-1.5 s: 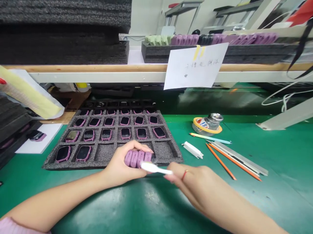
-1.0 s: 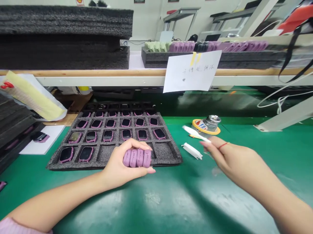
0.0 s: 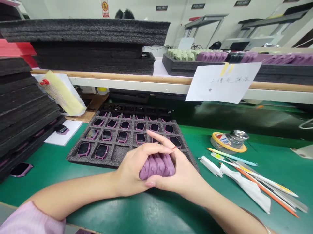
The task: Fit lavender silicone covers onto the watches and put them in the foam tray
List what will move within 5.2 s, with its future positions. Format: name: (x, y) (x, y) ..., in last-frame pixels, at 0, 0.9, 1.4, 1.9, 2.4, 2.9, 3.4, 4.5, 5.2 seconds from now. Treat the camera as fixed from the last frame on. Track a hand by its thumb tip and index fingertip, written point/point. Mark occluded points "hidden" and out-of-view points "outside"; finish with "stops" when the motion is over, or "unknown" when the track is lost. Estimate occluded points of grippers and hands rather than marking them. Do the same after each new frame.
lavender smartwatch: (169, 165) (172, 173) (176, 178) (165, 176) (156, 168) (154, 169) (155, 173) (160, 178) (156, 170)
lavender smartwatch: (160, 165) (163, 170) (165, 174) (157, 172) (146, 171) (141, 172) (142, 175) (146, 179) (144, 173)
lavender smartwatch: (152, 167) (155, 167) (157, 171) (149, 169) (140, 172) (137, 173) (136, 175) (141, 179) (139, 173)
lavender smartwatch: (144, 170) (147, 164) (149, 168) (142, 168) (135, 172) (132, 172) (132, 174) (136, 178) (133, 173)
left hand: (170, 184)/(172, 152) (185, 193)/(161, 139) (146, 139)/(162, 152) (176, 188)/(166, 166) (149, 154)/(163, 159) (143, 154)/(165, 163) (143, 157)/(172, 173) (151, 163)/(169, 166) (146, 156)/(163, 159)
right hand: (142, 180)/(146, 131) (148, 170)/(164, 130) (148, 177)/(160, 136) (146, 175)/(154, 139) (160, 166)/(164, 169) (152, 181)/(153, 152) (153, 184)/(153, 156) (166, 146)/(161, 157) (185, 184)/(169, 175)

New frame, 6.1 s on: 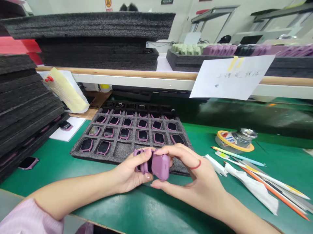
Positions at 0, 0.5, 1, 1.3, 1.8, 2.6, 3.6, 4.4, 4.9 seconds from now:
lavender smartwatch: (160, 166) (163, 167) (183, 158) (183, 158) (183, 158) (183, 158) (183, 158) (183, 158) hidden
lavender smartwatch: (149, 164) (149, 170) (153, 159) (149, 162) (152, 165) (152, 166) (157, 165) (164, 155) hidden
lavender smartwatch: (143, 165) (144, 170) (143, 161) (140, 164) (140, 165) (140, 166) (142, 163) (136, 154) (151, 163)
left hand: (153, 149)/(161, 156) (154, 150)/(167, 162) (156, 150)/(161, 151) (149, 141)/(155, 159) (151, 142)/(161, 156) (151, 145)/(162, 159) (150, 143)/(157, 166) (141, 136)/(145, 147) (151, 142)/(162, 161)
right hand: (152, 179)/(154, 154) (164, 172)/(159, 151) (189, 157)/(183, 146) (149, 175)/(153, 171) (183, 141)/(184, 151) (163, 166)/(170, 129) (151, 175)/(153, 152) (165, 156)/(161, 144) (154, 171)/(158, 171)

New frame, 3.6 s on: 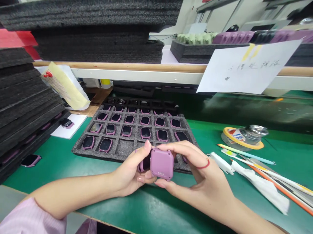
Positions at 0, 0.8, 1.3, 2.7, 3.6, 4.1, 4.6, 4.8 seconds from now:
lavender smartwatch: (162, 164) (168, 153) hidden (167, 156) stops
lavender smartwatch: (146, 162) (139, 152) (154, 161) (156, 163) (154, 149) hidden hidden hidden
lavender smartwatch: (140, 166) (143, 165) (144, 164) (143, 168) (128, 135) (148, 156) (155, 163) (155, 161)
left hand: (155, 141)/(162, 165) (145, 133)/(149, 144) (156, 140)/(167, 160) (158, 142)/(163, 161) (150, 129)/(139, 128) (154, 131)/(162, 157) (156, 138)/(167, 161) (155, 136)/(168, 160)
right hand: (156, 175)/(158, 151) (169, 154)/(165, 141) (158, 171)/(163, 170) unknown

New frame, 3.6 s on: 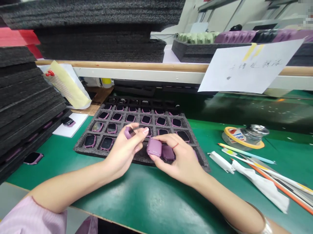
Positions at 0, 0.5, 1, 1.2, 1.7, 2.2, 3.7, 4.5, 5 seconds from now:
lavender smartwatch: (155, 148) hidden hidden hidden hidden hidden hidden (145, 156) (145, 156)
lavender smartwatch: (130, 133) (150, 153) (156, 160) (156, 159) (157, 162) (157, 161) (154, 161) (124, 147) (124, 147)
left hand: (151, 127)/(140, 126) (155, 129)/(163, 154) (157, 135)/(168, 158) (156, 134)/(169, 158) (156, 134)/(174, 160) (157, 136)/(168, 158) (154, 144)/(154, 149) (110, 140)/(108, 140) (149, 128)/(144, 128)
right hand: (152, 154)/(151, 141) (158, 163)/(163, 151) (154, 169)/(158, 165) (157, 165)/(160, 168) (209, 130)/(210, 138) (183, 166)/(170, 162) (151, 169)/(154, 144) (184, 140)/(178, 133) (159, 133)/(158, 127)

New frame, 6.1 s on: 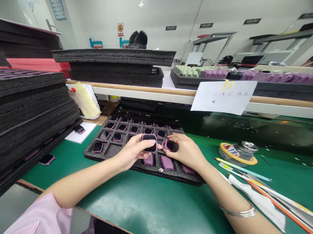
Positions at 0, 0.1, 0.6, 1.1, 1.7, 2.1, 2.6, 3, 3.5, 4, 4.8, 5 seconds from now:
white wiping cloth: (258, 200) (258, 200) (258, 200) (258, 200) (258, 200) (258, 200) (258, 200) (258, 200) (258, 200) (253, 188) (275, 203) (275, 203)
orange pointed stick: (281, 207) (281, 207) (281, 207) (281, 207) (281, 207) (281, 207) (281, 207) (281, 207) (262, 188) (269, 173) (280, 146) (285, 141)
stack of lavender smartwatches: (157, 144) (154, 146) (154, 159) (164, 166) (166, 165) (166, 166) (166, 165) (155, 161) (157, 159) stops
left hand: (156, 139)/(153, 144) (153, 142)/(149, 149) (160, 146)/(163, 158) (162, 147)/(167, 162) (174, 187)/(175, 164) (174, 188)/(174, 164) (172, 187)/(174, 164) (172, 176)/(162, 157) (166, 169)/(161, 139) (168, 168)/(160, 152) stops
right hand: (164, 148)/(164, 142) (163, 148)/(163, 140) (155, 166)/(150, 144) (151, 174)/(161, 137) (153, 180)/(164, 135) (153, 179)/(165, 136) (152, 178)/(166, 135) (146, 177)/(156, 137) (266, 194)/(279, 200) (252, 188)/(252, 188) (261, 148)/(259, 150) (259, 136)/(260, 137)

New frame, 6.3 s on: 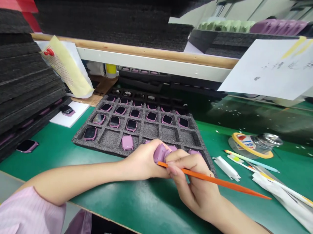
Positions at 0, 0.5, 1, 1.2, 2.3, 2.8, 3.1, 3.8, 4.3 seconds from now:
orange pointed stick: (214, 181) (211, 178) (212, 173) (214, 172) (240, 188) (231, 151) (232, 177) stops
stack of lavender smartwatches: (162, 155) (163, 155) (164, 156) (163, 158) (167, 163) (167, 161) (169, 160) (184, 171) (185, 167)
left hand: (181, 179)/(167, 155) (181, 178)/(167, 156) (181, 179)/(168, 158) (182, 179)/(169, 158) (184, 186)/(172, 157) (184, 183)/(170, 154) (188, 183)/(171, 145) (193, 174)/(192, 160) (201, 195)/(198, 161)
right hand: (170, 167)/(171, 171) (169, 167)/(172, 173) (172, 164)/(176, 171) (172, 163)/(175, 170) (214, 166)/(184, 150) (211, 148)/(203, 143) (211, 149)/(215, 141) (162, 176)/(177, 134) (166, 183)/(174, 131)

